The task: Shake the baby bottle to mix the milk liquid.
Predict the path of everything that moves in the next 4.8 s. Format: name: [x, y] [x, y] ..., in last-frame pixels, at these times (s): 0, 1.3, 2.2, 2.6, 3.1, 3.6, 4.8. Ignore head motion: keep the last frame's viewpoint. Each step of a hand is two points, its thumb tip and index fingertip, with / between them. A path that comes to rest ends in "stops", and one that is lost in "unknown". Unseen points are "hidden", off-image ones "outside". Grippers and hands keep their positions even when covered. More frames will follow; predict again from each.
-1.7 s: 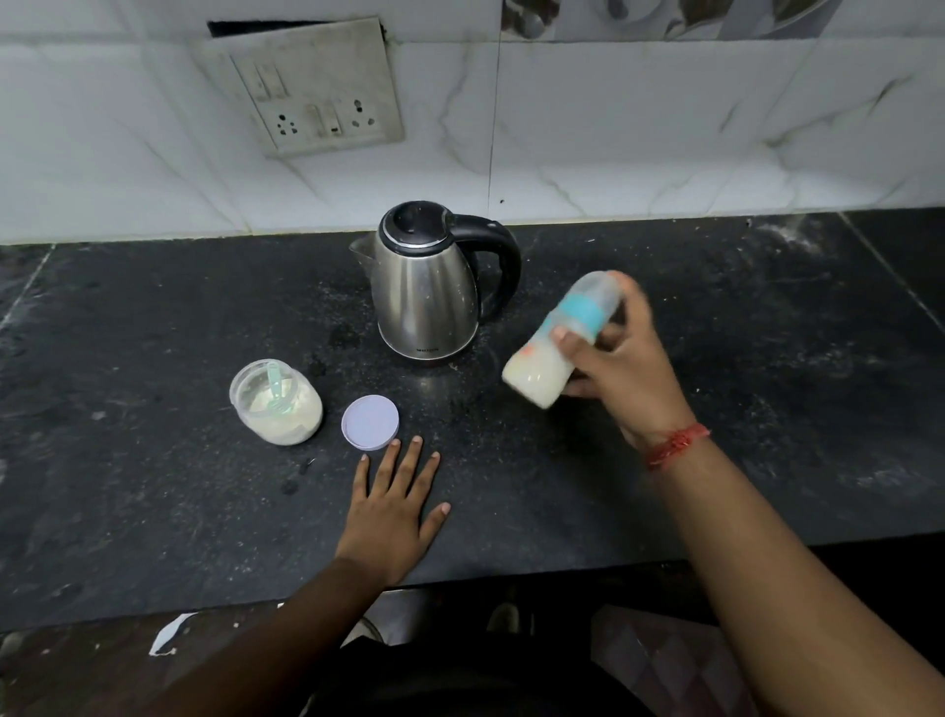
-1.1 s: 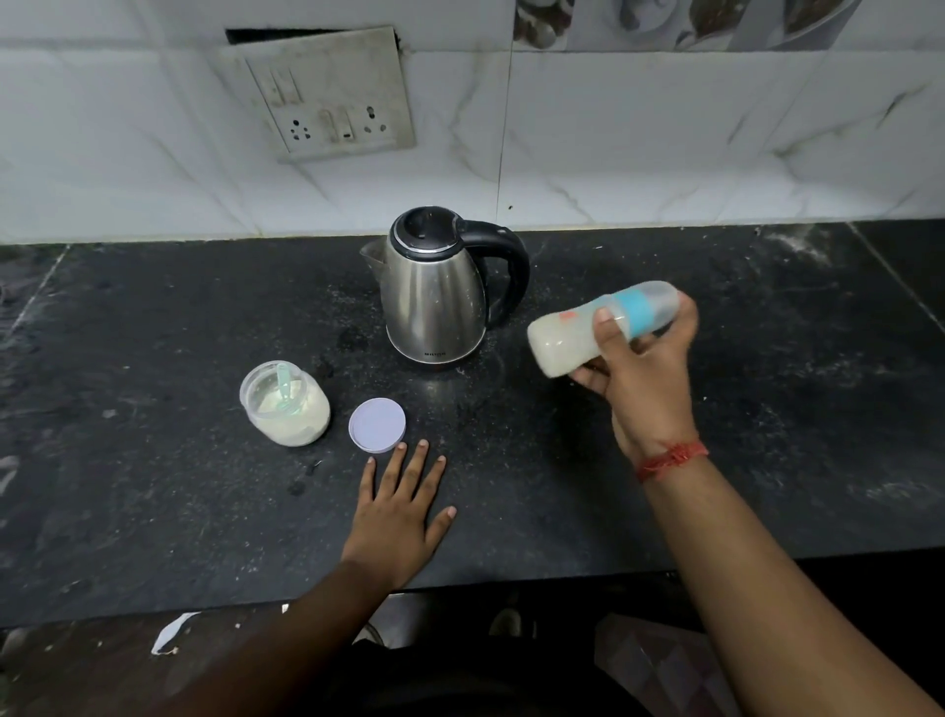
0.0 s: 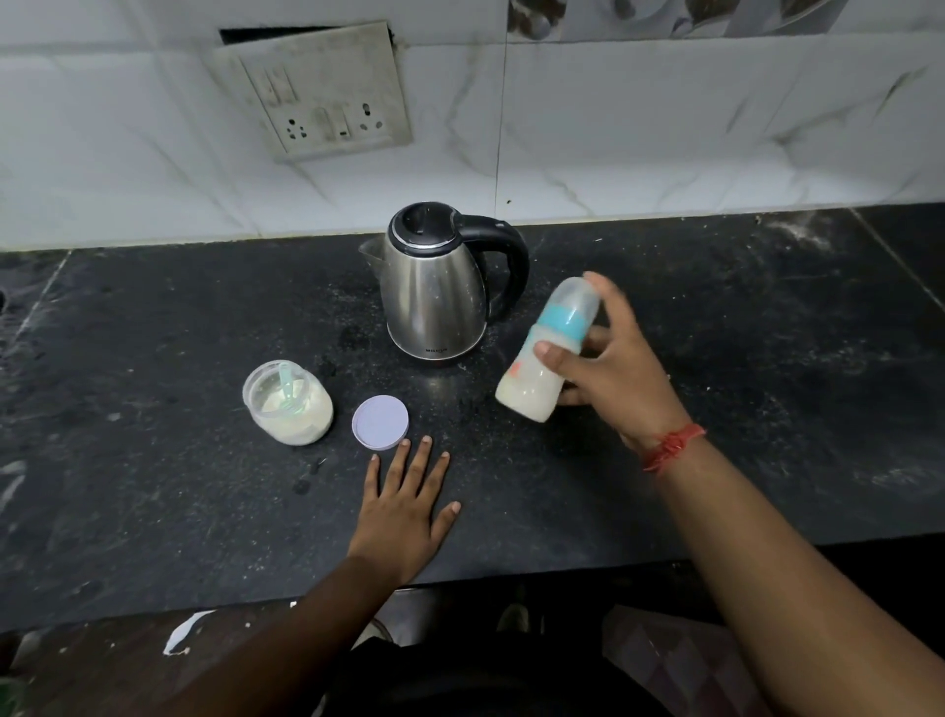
baby bottle with blue collar: [548, 349] [547, 332] [552, 323] [595, 301] [615, 294] [541, 342] [498, 375]
right hand: [546, 339]/[589, 279] [541, 327]/[593, 269] [549, 316]/[596, 261] [578, 302]/[635, 255] [591, 297]/[647, 258] [538, 336]/[574, 276] [480, 392]/[503, 344]

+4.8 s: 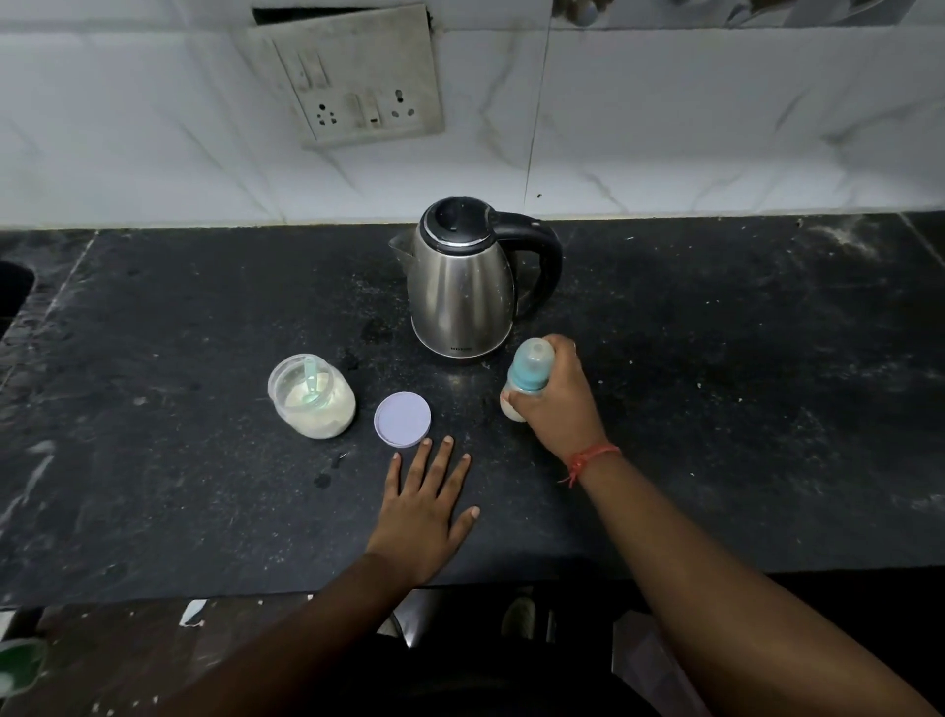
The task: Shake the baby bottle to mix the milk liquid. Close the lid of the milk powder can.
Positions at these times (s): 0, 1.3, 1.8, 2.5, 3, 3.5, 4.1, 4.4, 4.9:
clear milk powder jar: [313, 398] [313, 398] [313, 398] [315, 394] [352, 399] [361, 417] [361, 395] [350, 388] [374, 418]
round lavender lid: [402, 418] [402, 418] [402, 418] [413, 397] [369, 338] [372, 391] [373, 362] [364, 356] [379, 378]
left hand: [471, 508]/[459, 461] [365, 420]/[336, 363] [318, 428]/[253, 361] [340, 424]/[302, 368] [382, 428]/[340, 360] [389, 446]/[361, 364] [394, 427]/[361, 350] [375, 418]/[350, 336] [390, 443]/[379, 359]
right hand: [507, 396]/[533, 348] [437, 375]/[461, 314] [370, 447]/[388, 385] [386, 413]/[400, 365] [345, 365]/[381, 339] [368, 424]/[327, 364] [325, 396]/[379, 341] [360, 393]/[356, 333] [345, 408]/[361, 341]

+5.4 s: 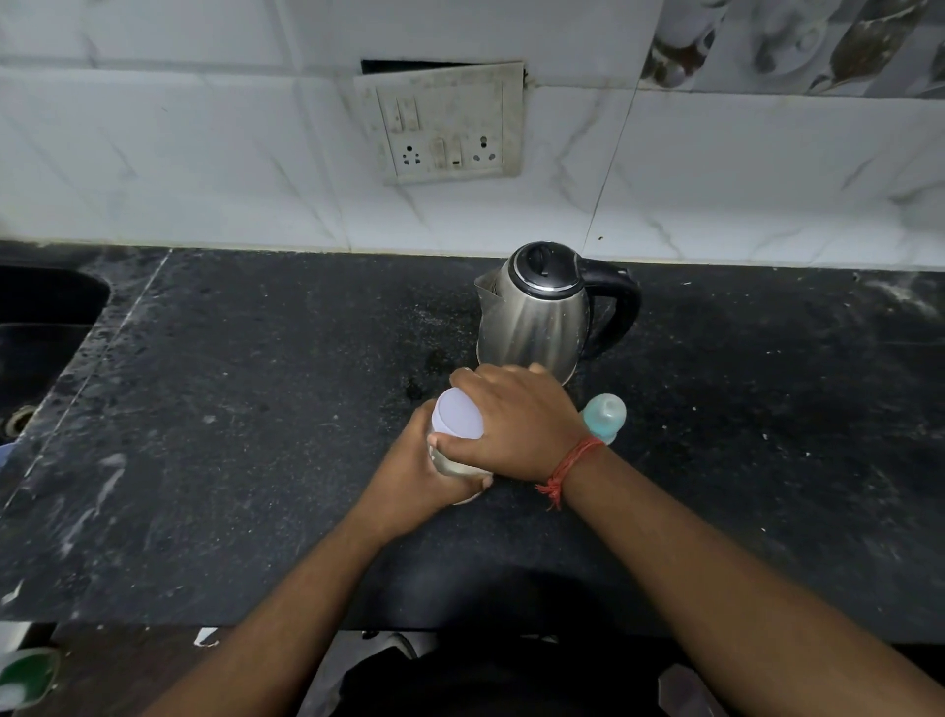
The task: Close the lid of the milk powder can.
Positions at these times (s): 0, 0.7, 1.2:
clear milk powder jar: [459, 455] [453, 417] [456, 420]
round lavender lid: [464, 415] [453, 398] [453, 402]
left hand: [487, 478]/[460, 402] [480, 449]/[453, 389] [486, 447]/[444, 389]
right hand: [433, 435]/[462, 393] [467, 433]/[473, 370] [475, 442]/[475, 380]

